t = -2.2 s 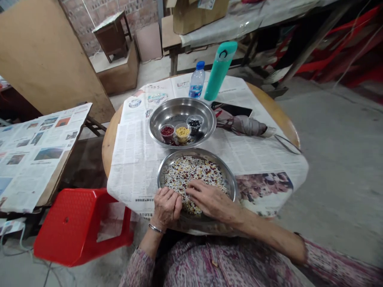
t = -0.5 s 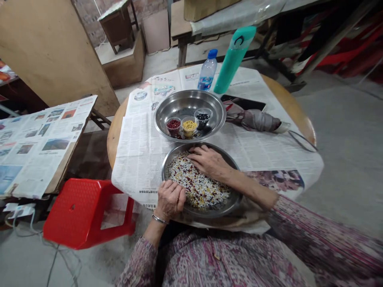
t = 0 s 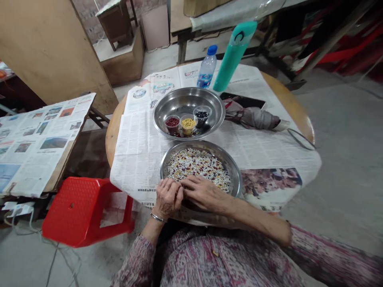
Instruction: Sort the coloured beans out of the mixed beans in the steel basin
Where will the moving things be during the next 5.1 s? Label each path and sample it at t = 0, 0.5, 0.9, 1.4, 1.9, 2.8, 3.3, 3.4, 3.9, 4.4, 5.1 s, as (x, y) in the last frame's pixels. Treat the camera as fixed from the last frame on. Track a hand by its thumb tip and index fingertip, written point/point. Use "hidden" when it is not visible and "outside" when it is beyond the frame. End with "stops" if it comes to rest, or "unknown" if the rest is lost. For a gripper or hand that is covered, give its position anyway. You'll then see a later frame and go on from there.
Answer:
mixed beans: (198, 172) (197, 181) (198, 172) (195, 179) (200, 174) (199, 176) (196, 178) (197, 178) (198, 180) (199, 176) (197, 180)
right hand: (186, 195)/(183, 194) (191, 157)/(188, 152) (183, 195)/(179, 191) (195, 166)/(193, 162) (194, 201)/(193, 205) (188, 194)/(183, 193) (207, 168)/(203, 165) (208, 175)/(204, 171) (186, 166)/(179, 164) (193, 195)/(188, 196) (199, 164)/(192, 162)

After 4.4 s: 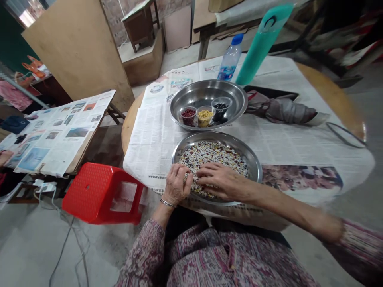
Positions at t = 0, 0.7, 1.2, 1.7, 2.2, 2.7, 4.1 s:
left hand: (190, 174)/(192, 174) (190, 174)/(192, 174) (190, 175)/(190, 171) (190, 174)/(191, 172) (190, 174)/(191, 173) (190, 174)/(191, 172) (212, 160)/(214, 159)
right hand: (204, 184)/(199, 184) (213, 154)/(205, 152) (201, 169)/(198, 169) (200, 175)/(193, 174) (210, 170)/(202, 172) (192, 168)/(188, 166) (243, 174)/(237, 166)

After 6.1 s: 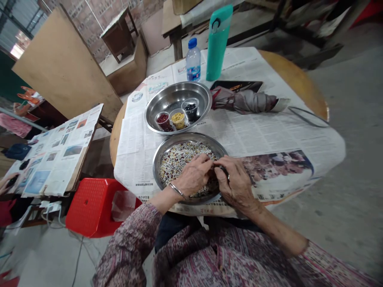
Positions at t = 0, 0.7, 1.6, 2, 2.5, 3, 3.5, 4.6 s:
left hand: (208, 169)/(214, 170) (198, 192)/(197, 178) (201, 171)/(204, 169) (211, 165)/(213, 162) (183, 166)/(178, 161) (193, 162)/(196, 157) (200, 168)/(202, 162) (196, 164)/(194, 153)

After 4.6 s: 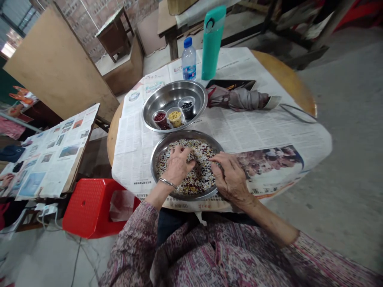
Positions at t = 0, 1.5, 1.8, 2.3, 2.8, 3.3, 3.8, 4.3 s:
left hand: (192, 161)/(191, 151) (192, 163)/(197, 160) (206, 169)/(210, 169) (191, 150)/(191, 149) (197, 171)/(200, 166) (194, 155)/(194, 148) (190, 175)/(194, 178) (173, 181)/(178, 181)

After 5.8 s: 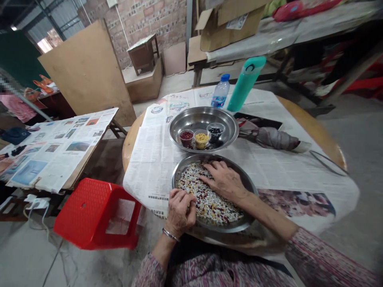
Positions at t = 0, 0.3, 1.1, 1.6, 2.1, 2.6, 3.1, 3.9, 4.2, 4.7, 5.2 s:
mixed beans: (208, 194) (209, 187) (208, 193) (207, 191) (208, 186) (208, 192) (210, 185) (209, 190) (209, 187) (209, 191) (209, 187)
left hand: (192, 204)/(198, 204) (192, 204)/(198, 203) (193, 202)/(198, 202) (194, 202)/(194, 199) (194, 201)/(196, 200) (194, 201)/(196, 201) (194, 201)/(196, 200) (195, 200)/(196, 200) (193, 201)/(194, 198) stops
right hand: (202, 175)/(202, 168) (203, 194)/(200, 195) (203, 174)/(200, 170) (210, 189)/(204, 187) (214, 207)/(210, 208) (214, 184)/(204, 181) (200, 203)/(193, 205) (203, 184)/(198, 186) (203, 200)/(199, 202) (201, 183)/(195, 183) (212, 204)/(202, 204)

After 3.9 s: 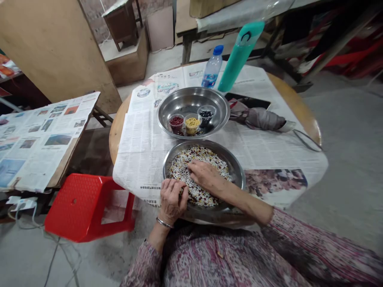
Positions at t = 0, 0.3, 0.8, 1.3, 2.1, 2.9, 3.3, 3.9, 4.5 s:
left hand: (186, 188)/(187, 187) (185, 188)/(185, 185) (182, 188)/(182, 182) (182, 187)/(184, 183) (183, 187)/(184, 184) (183, 187)/(184, 184) (182, 187)/(184, 184) (183, 187)/(185, 184) (180, 187)/(181, 182)
right hand: (193, 170)/(189, 172) (194, 186)/(190, 188) (191, 169)/(186, 170) (202, 188)/(192, 189) (199, 165)/(193, 165) (197, 178)/(190, 178) (213, 183)/(215, 188) (198, 173)/(194, 170) (184, 183)/(179, 182)

